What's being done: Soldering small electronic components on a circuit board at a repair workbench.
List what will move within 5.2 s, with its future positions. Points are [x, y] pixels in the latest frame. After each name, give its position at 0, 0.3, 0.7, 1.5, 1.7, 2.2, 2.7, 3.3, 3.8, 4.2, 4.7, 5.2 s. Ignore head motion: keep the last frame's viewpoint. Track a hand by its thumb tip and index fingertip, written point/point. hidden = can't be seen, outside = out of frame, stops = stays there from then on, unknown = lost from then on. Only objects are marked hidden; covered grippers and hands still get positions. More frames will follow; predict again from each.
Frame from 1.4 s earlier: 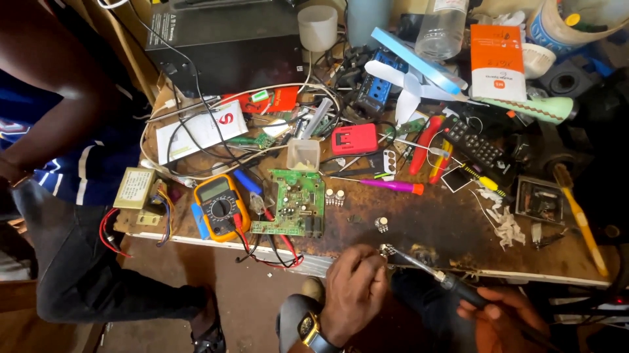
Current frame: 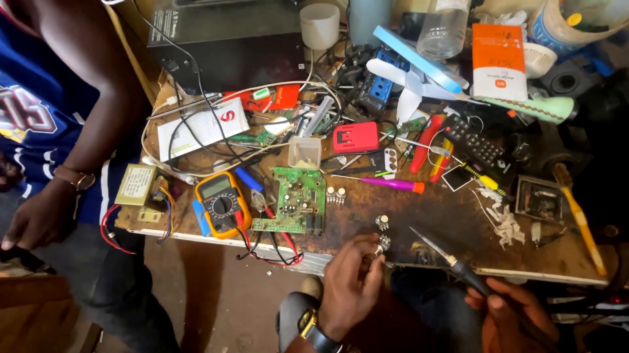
black-handled soldering iron: [464, 272] [463, 272] [460, 272] [463, 269] [467, 245] [452, 235] stops
small metal potentiometer: [381, 245] [375, 241] [361, 238] [358, 232] stops
left hand: [380, 258]/[375, 253] [371, 254]/[369, 249] [362, 249]/[361, 239] [357, 243]/[356, 225] [358, 241]/[356, 220] [364, 244]/[359, 224] [364, 245]/[360, 224] [365, 245]/[360, 222] [366, 245]/[362, 220] [372, 249]/[373, 218] [371, 253]/[383, 220] [373, 253]/[384, 218]
right hand: [495, 294]/[493, 280] [497, 295]/[497, 282] [494, 297]/[494, 283] [496, 287]/[494, 274] [503, 255]/[499, 246] [481, 236]/[476, 228] [479, 236]/[473, 229] [480, 239]/[475, 232] stops

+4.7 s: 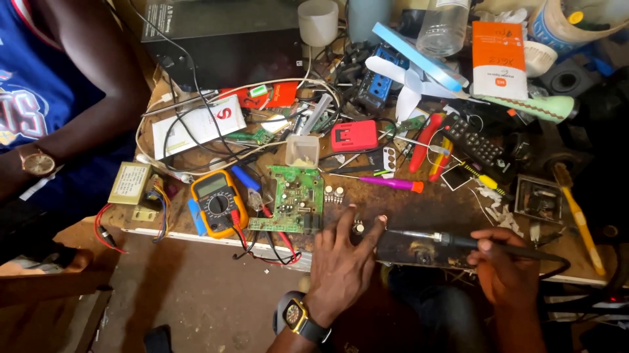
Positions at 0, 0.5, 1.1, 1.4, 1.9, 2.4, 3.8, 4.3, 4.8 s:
left hand: [369, 251]/[382, 217] [372, 251]/[383, 216] [371, 251]/[383, 216] [372, 252]/[382, 216] [371, 251]/[382, 216] [371, 253]/[382, 216] [371, 251]/[381, 215] [374, 248]/[379, 213] [374, 246]/[368, 212]

